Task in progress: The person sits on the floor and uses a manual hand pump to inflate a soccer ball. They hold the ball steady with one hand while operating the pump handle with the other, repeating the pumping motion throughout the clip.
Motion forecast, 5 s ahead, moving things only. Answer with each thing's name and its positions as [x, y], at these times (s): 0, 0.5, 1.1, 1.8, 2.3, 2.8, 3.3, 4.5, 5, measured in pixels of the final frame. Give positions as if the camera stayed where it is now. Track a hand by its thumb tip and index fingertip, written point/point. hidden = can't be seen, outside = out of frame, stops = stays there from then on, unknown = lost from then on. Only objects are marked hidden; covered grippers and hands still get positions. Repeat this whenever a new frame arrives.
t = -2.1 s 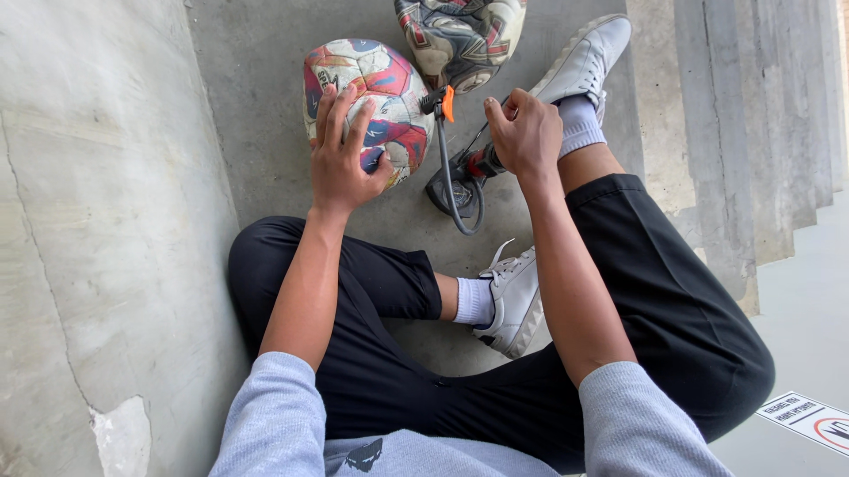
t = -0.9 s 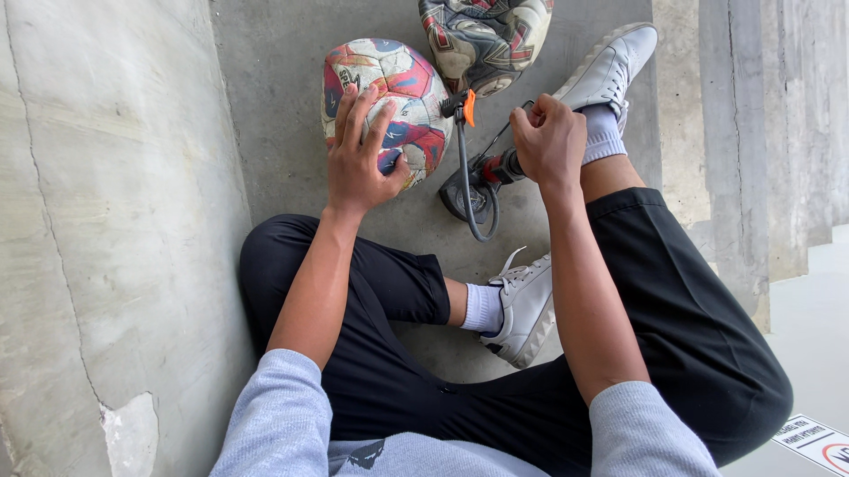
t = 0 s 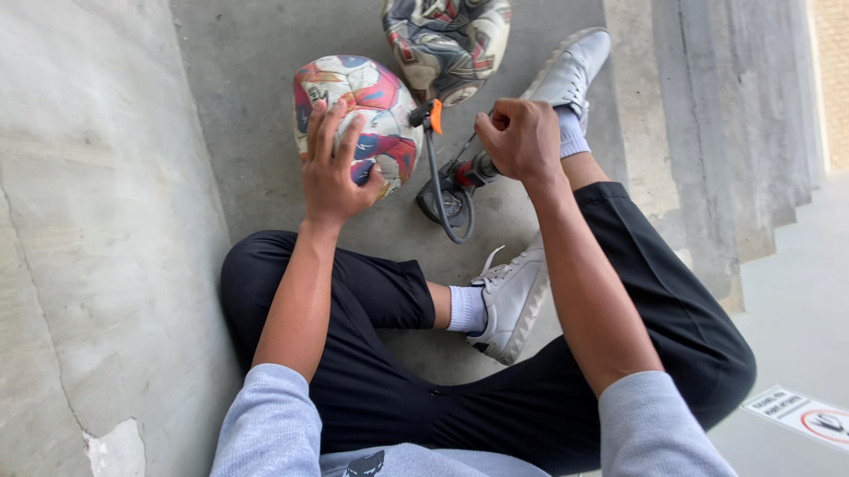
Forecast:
right hand: [486, 118]/[509, 136] [480, 161]/[488, 152] [508, 179]/[501, 142] [504, 168]/[500, 151] [478, 167]/[483, 153] [478, 155]/[492, 158] [478, 149]/[497, 159] [480, 140]/[495, 153] [472, 144]/[486, 156]

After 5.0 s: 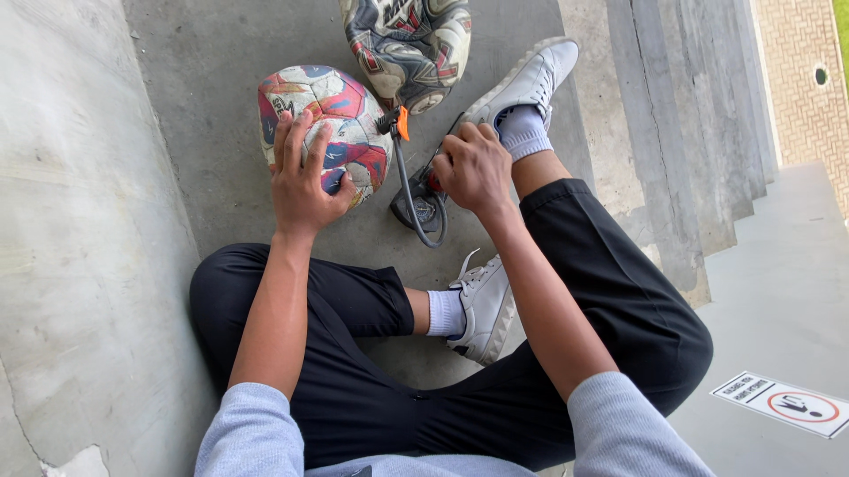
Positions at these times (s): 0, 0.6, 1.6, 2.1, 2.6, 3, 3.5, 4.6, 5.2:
right hand: [442, 156]/[456, 166] [441, 143]/[448, 164] [445, 138]/[448, 161] [439, 142]/[454, 159] [437, 145]/[452, 162] [438, 144]/[445, 167] stops

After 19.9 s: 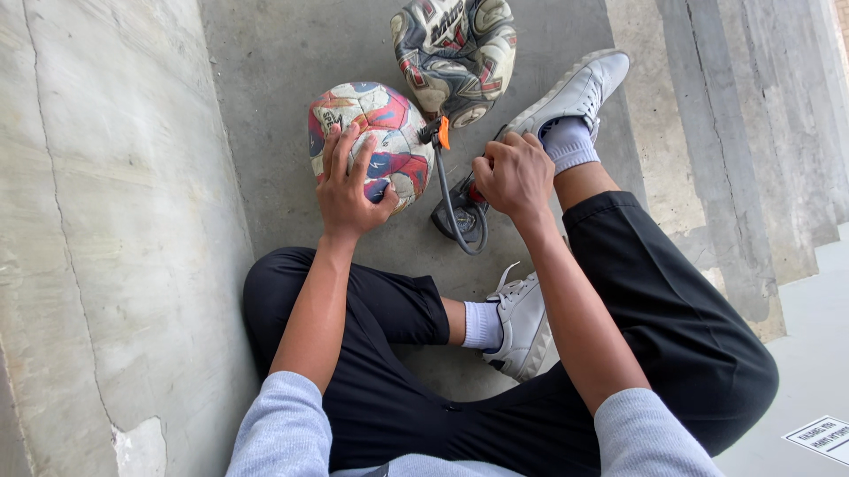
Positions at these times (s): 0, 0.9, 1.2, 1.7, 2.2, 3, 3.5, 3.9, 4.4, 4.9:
left hand: [391, 185]/[376, 140] [391, 187]/[376, 140] [391, 185]/[376, 141] [391, 187]/[376, 141] [390, 185]/[377, 140] [403, 171]/[371, 129] stops
right hand: [485, 158]/[496, 176] [488, 153]/[504, 170] [484, 162]/[499, 176] [489, 157]/[500, 176] [490, 154]/[503, 173] [485, 160]/[499, 177] [487, 156]/[497, 176] [491, 150]/[504, 171] [460, 163]/[476, 124] [447, 156]/[460, 115]

